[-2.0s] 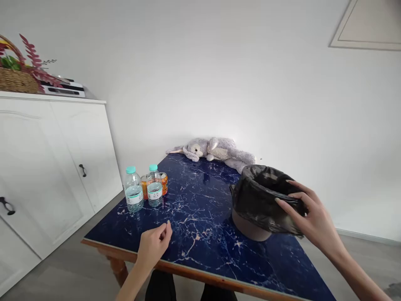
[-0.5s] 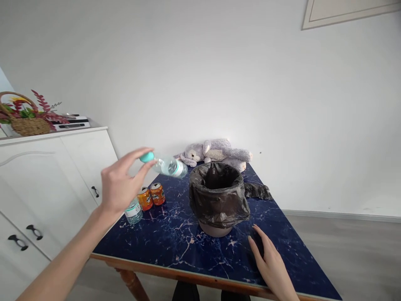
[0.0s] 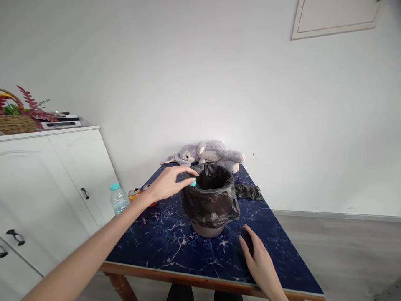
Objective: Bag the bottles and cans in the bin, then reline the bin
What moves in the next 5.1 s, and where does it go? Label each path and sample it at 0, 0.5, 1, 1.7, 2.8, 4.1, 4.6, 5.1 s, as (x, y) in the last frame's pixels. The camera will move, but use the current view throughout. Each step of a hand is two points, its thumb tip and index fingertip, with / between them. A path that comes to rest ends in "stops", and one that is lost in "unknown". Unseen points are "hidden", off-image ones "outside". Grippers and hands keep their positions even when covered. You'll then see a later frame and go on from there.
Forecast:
gray-brown plastic bin: (209, 207) (209, 207) (209, 207) (209, 207) (209, 207) (209, 207) (207, 208) (201, 220)
black trash bag: (211, 196) (211, 196) (211, 196) (211, 196) (211, 196) (211, 196) (208, 198) (205, 212)
clear bottle with teal cap: (195, 185) hidden hidden (201, 191) hidden hidden hidden hidden
clear bottle with teal cap: (120, 202) (122, 209) (112, 170) (197, 189) stops
orange soda can: (150, 196) (150, 196) (150, 196) (152, 197) (214, 190) hidden hidden hidden
left hand: (196, 179)/(199, 175) (127, 191)/(123, 183) (95, 163)/(88, 146) (155, 178)/(153, 177) (186, 169)/(187, 159) (194, 167)/(197, 159) (186, 177)/(179, 198) (190, 197)/(174, 224)
right hand: (242, 238)/(243, 226) (241, 240)/(243, 228) (241, 241)/(243, 230) (242, 241)/(242, 230) (241, 241)/(241, 230) (241, 242)/(241, 231) (245, 192)/(234, 198) (228, 188)/(231, 190)

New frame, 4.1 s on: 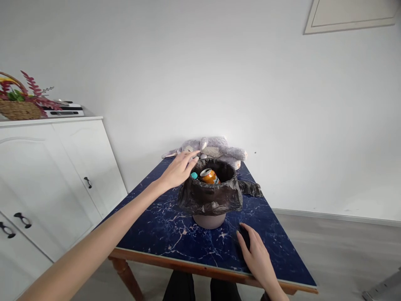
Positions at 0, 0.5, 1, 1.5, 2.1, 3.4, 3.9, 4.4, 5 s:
gray-brown plastic bin: (210, 201) (208, 200) (206, 208) (201, 218) stops
black trash bag: (211, 189) (210, 191) (207, 203) (215, 208) (212, 187) (211, 212) (206, 175) (206, 170) (198, 180)
left hand: (198, 160)/(201, 152) (189, 169)/(182, 190) (193, 188)/(177, 212) (169, 187)/(179, 207) (160, 162)/(162, 170) (184, 212)/(179, 192) (177, 156)/(178, 166) (179, 134)/(179, 136) (138, 159)/(153, 160)
right hand: (239, 234)/(240, 224) (247, 187)/(235, 192) (231, 182)/(234, 184) (234, 174)/(232, 160) (243, 157)/(239, 143) (235, 238)/(230, 218) (246, 159)/(236, 156) (236, 124)/(237, 134) (238, 133)/(245, 157)

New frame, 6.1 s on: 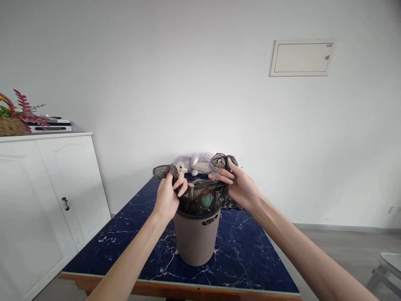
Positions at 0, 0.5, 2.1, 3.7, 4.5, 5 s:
left hand: (182, 166)/(178, 181) (199, 177)/(192, 184) (198, 191)/(200, 185) (199, 183)/(198, 191) (195, 176)/(195, 179) (194, 170)/(202, 173)
right hand: (224, 155)/(230, 172) (191, 177)/(203, 183) (192, 184)/(196, 181) (202, 179)/(197, 176) (204, 185)/(204, 178) (204, 178)/(201, 178)

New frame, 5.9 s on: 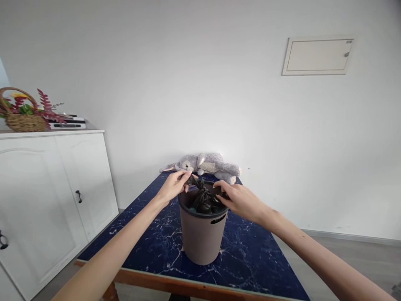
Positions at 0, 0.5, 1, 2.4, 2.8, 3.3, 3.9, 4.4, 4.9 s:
gray-brown plastic bin: (203, 229) (203, 229) (203, 229) (184, 203) (183, 202) (180, 204) stops
black trash bag: (204, 198) (204, 203) (199, 201) (246, 221) (248, 232) (252, 235) stops
black trash bag: (244, 202) (244, 202) (244, 202) (244, 202) (244, 202) (244, 202) (235, 202) (231, 195) (231, 241)
left hand: (195, 173)/(194, 181) (191, 180)/(185, 193) (181, 180)/(183, 183) (191, 202)/(186, 192) (188, 204)/(187, 188) (179, 234)/(179, 224) (184, 250)/(184, 252) (185, 250)/(185, 252) (207, 250)/(210, 237)
right hand: (218, 197)/(216, 195) (223, 196)/(227, 201) (203, 199)/(200, 197) (263, 210)/(260, 211) (280, 222)/(284, 220) (263, 232)/(258, 217) (237, 191)/(238, 189) (242, 190)/(244, 189) (235, 236)/(230, 239)

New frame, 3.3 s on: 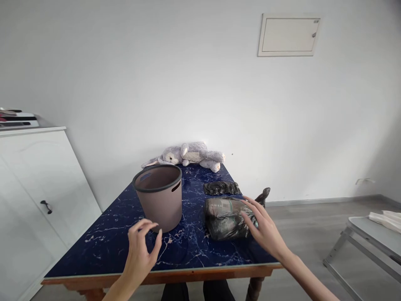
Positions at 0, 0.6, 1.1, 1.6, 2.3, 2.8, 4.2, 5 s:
black trash bag: (222, 188) (218, 190) (213, 184) (207, 226) outside outside hidden hidden
left hand: (159, 233)/(157, 224) (167, 247)/(168, 249) (168, 247)/(169, 248) (186, 245)/(191, 230) outside outside unknown
right hand: (242, 214)/(238, 201) (219, 179)/(219, 177) (222, 177)/(223, 176) (212, 226)/(209, 229) outside outside unknown

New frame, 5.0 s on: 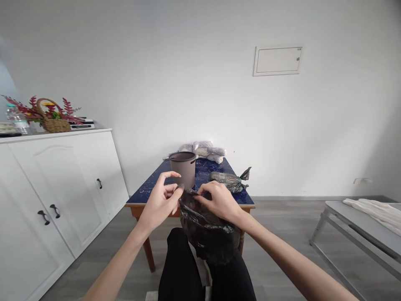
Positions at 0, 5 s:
black trash bag: (209, 227) (189, 168)
left hand: (184, 186)/(181, 179) (176, 152)/(175, 150)
right hand: (196, 196)/(199, 197) (209, 171)/(203, 162)

